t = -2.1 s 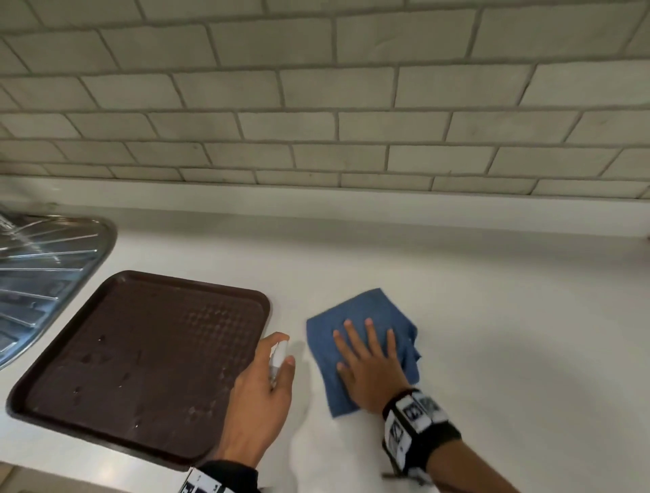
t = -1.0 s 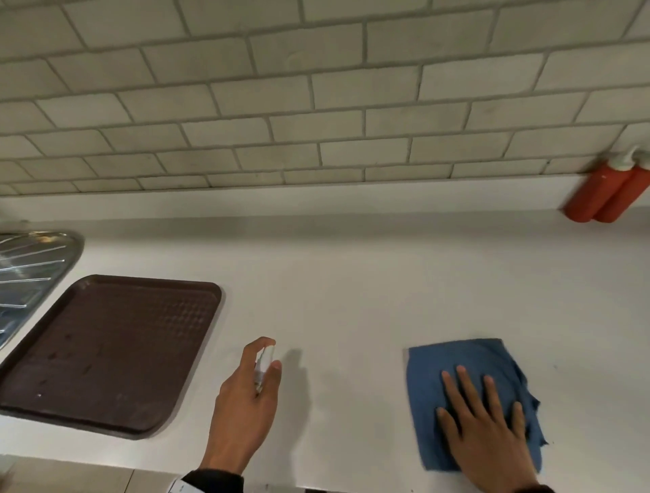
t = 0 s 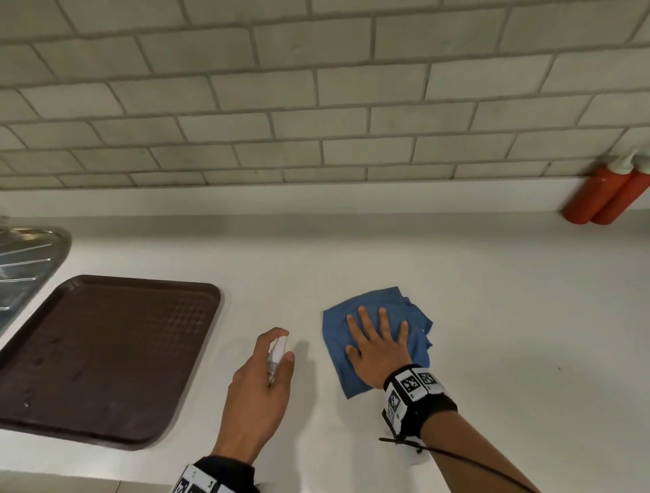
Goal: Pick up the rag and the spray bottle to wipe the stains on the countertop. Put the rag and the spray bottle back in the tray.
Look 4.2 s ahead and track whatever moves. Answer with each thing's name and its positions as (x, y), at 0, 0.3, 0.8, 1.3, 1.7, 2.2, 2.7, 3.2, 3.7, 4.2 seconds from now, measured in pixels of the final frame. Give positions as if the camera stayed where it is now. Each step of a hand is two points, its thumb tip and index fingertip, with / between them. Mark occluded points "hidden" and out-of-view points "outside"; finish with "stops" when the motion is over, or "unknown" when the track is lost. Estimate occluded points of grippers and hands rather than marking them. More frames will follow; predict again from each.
blue rag: (376, 335) (337, 309) (358, 258) (433, 267) (325, 269) (364, 357) (345, 322) (341, 334) (314, 380) (177, 381)
small white spray bottle: (276, 357) (259, 320) (272, 300) (310, 294) (245, 316) (219, 324) (206, 352) (223, 378) (214, 411) (95, 366)
left hand: (290, 353)/(290, 333) (272, 317)/(273, 296) (286, 295)/(287, 277) (323, 288)/(323, 273) (259, 310)/(258, 291) (231, 319)/(232, 301) (222, 348)/(225, 327) (240, 376)/(239, 352) (231, 412)/(228, 390) (105, 366)/(105, 351)
right hand: (348, 344)/(351, 315) (311, 317)/(317, 290) (337, 262)/(340, 244) (402, 270)/(413, 254) (301, 282)/(304, 262) (341, 367)/(346, 351) (326, 306)/(329, 282) (335, 318)/(331, 309) (323, 348)/(309, 340) (160, 351)/(147, 347)

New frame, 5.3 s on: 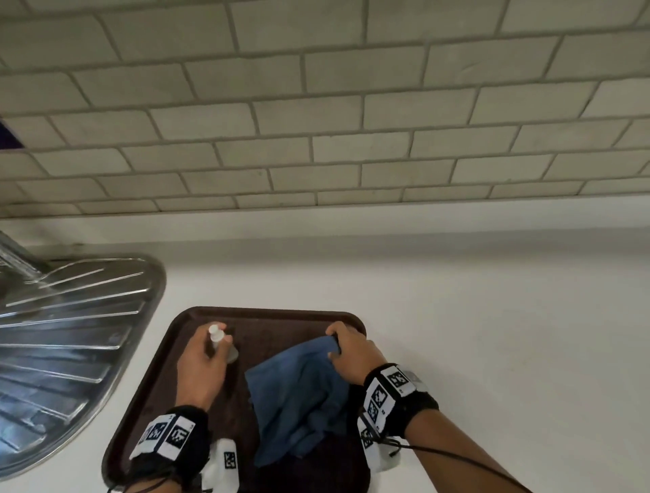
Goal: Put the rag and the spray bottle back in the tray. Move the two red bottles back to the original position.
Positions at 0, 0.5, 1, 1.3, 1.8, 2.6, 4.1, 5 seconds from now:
blue rag: (298, 396) (291, 372) stops
red squeeze bottle: outside outside outside outside outside outside outside (520, 223)
red squeeze bottle: outside outside outside outside outside outside outside (595, 217)
left hand: (227, 341)/(226, 329) (263, 383)/(228, 359) unknown
right hand: (329, 352)/(326, 334) (387, 393)/(383, 366) unknown

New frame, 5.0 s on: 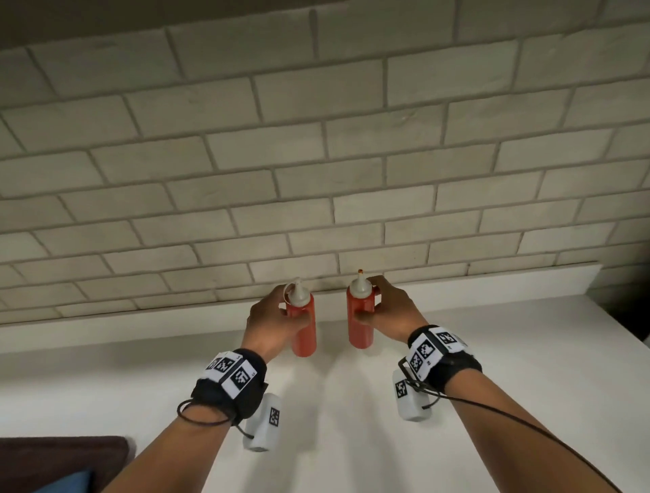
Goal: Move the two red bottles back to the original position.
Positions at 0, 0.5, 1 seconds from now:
red squeeze bottle: (302, 323) (308, 310) (313, 311)
red squeeze bottle: (361, 315) (336, 308) (334, 308)
left hand: (308, 317)/(300, 287) (314, 306)/(307, 284) (318, 305)/(310, 285)
right hand: (355, 315)/(361, 286) (330, 303)/(340, 285) (327, 300)/(334, 284)

